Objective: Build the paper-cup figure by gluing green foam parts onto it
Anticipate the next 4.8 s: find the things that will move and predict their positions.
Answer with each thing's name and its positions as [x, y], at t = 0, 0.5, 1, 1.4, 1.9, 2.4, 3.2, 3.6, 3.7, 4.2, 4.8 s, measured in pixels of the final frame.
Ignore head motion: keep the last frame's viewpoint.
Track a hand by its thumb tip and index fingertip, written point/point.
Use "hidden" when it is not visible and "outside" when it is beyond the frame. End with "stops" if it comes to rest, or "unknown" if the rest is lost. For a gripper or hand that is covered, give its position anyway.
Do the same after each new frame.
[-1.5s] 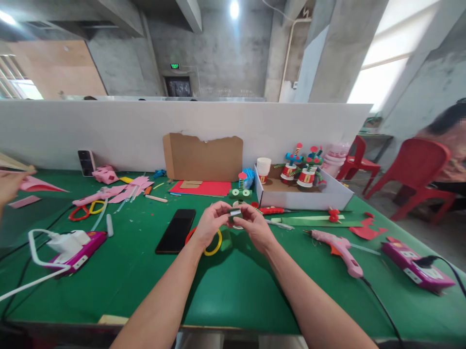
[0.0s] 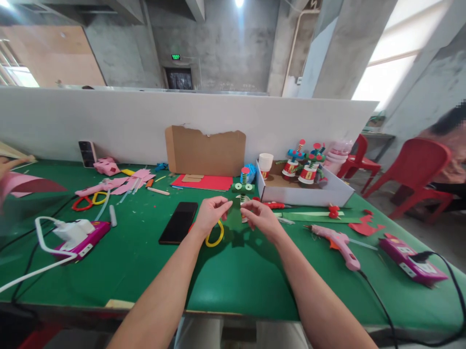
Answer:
scissors with red and yellow handles: [213, 227] [213, 223] [210, 223] [191, 237] [203, 277] [231, 263] [246, 248] stops
green foam strip: [235, 213] [244, 227] [242, 229] [245, 243] [253, 210] [263, 201] stops
left hand: [235, 201]/[229, 210] [209, 228]/[204, 226] [201, 232]/[203, 220] [197, 256]/[185, 229] [211, 278]/[208, 259] [218, 275]/[225, 259] [235, 254]/[238, 242] stops
right hand: [240, 208]/[244, 211] [236, 216]/[239, 214] [240, 217]/[241, 214] [239, 232]/[233, 231] [253, 199]/[252, 202] [271, 193]/[271, 200] [266, 194]/[267, 201] stops

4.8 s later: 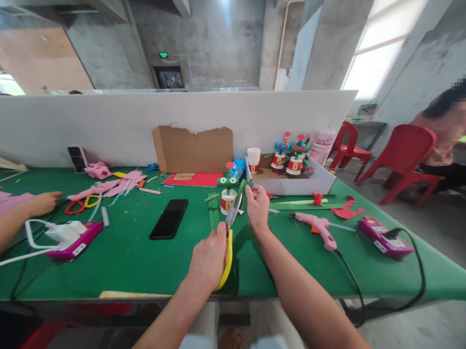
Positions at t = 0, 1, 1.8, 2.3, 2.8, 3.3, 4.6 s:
scissors with red and yellow handles: [229, 235] [229, 234] [229, 229] [229, 229] [229, 230] [229, 228] [226, 225]
green foam strip: [243, 190] [242, 191] [238, 195] [238, 195] [237, 196] [236, 196] [233, 198]
right hand: [247, 185]/[249, 192] [246, 186]/[247, 193] [243, 187]/[246, 195] [243, 187]/[246, 195] [243, 187]/[246, 195] [241, 187]/[244, 195] [237, 190]/[242, 197]

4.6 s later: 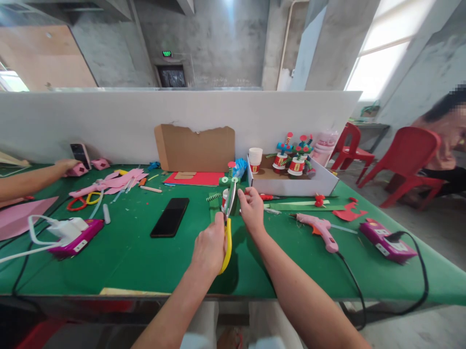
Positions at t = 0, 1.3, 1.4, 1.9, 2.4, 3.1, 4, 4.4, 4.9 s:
scissors with red and yellow handles: [227, 225] [198, 222] stops
small white cylinder: [241, 210] [241, 210] [241, 210] [241, 209] [231, 210] [222, 200] [230, 207] [235, 205] [235, 206]
green foam strip: [234, 198] [227, 202] [216, 218] [197, 244] [199, 197] [206, 190] [212, 194] [216, 198] [223, 202]
left hand: [219, 234]/[223, 225] [232, 212]/[222, 219] [217, 225]/[206, 235] [193, 245]/[200, 249] [203, 200]/[194, 211] [214, 191]/[213, 196] [218, 194]/[213, 202] [218, 196]/[215, 201] [222, 200]/[222, 203]
right hand: [239, 190]/[243, 197] [243, 188]/[244, 193] [243, 195]/[246, 199] [241, 214]/[244, 213] [230, 217]/[235, 212] [223, 200]/[228, 194] [228, 195]/[228, 204] [222, 202]/[227, 208] [224, 204]/[226, 207]

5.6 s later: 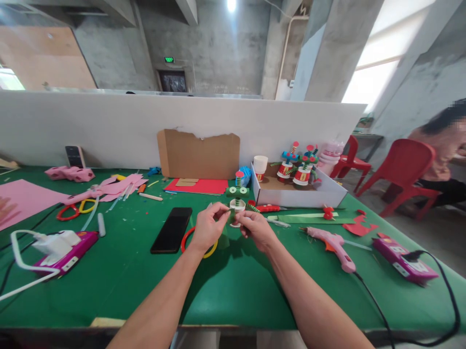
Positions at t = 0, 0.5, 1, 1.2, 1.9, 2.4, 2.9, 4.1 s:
green foam strip: [232, 215] [232, 216] [220, 208] [221, 209] [230, 213] [229, 214] [231, 215] [225, 198]
left hand: [229, 212]/[230, 215] [229, 212]/[229, 215] [226, 208]/[222, 210] [228, 209]/[224, 212] [231, 211]/[226, 214] [231, 212]/[226, 214] [233, 213]/[229, 216] [230, 213]/[234, 213]

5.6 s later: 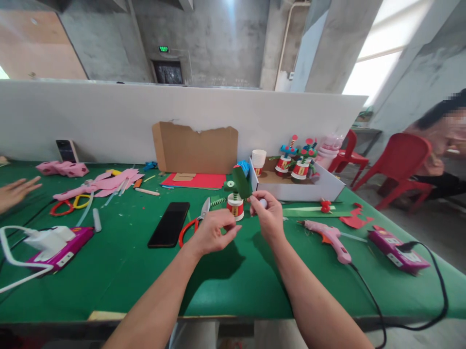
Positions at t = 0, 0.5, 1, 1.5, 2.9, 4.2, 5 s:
small white cylinder: [262, 204] [249, 210] [235, 210] [229, 213] [231, 213] [233, 210] [235, 207]
green foam strip: [242, 182] [225, 193] [211, 191] [213, 193] [226, 199] [231, 216] [233, 211]
left hand: [238, 226]/[238, 233] [229, 201]/[224, 207] [218, 196]/[212, 204] [219, 197]/[212, 207] [229, 203]/[224, 215] [237, 215]/[235, 207] [233, 211]/[234, 206]
right hand: [250, 197]/[250, 198] [236, 205]/[239, 207] [233, 215]/[230, 204] [228, 216]/[231, 209] [227, 215]/[233, 208] [233, 202]/[235, 212] [234, 208]/[237, 204]

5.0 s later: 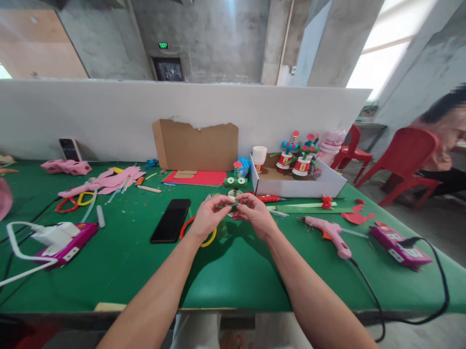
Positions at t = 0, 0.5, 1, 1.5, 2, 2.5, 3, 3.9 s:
green foam strip: [233, 207] [234, 207] [236, 205] [235, 205] [236, 206] [240, 196] [239, 193] [240, 186]
right hand: [234, 204]/[237, 200] [237, 200]/[238, 195] [238, 200]/[236, 190] [233, 217]/[231, 197] [236, 206]/[234, 197] [240, 196]/[242, 204] [241, 196]/[247, 199] [243, 195]/[243, 197]

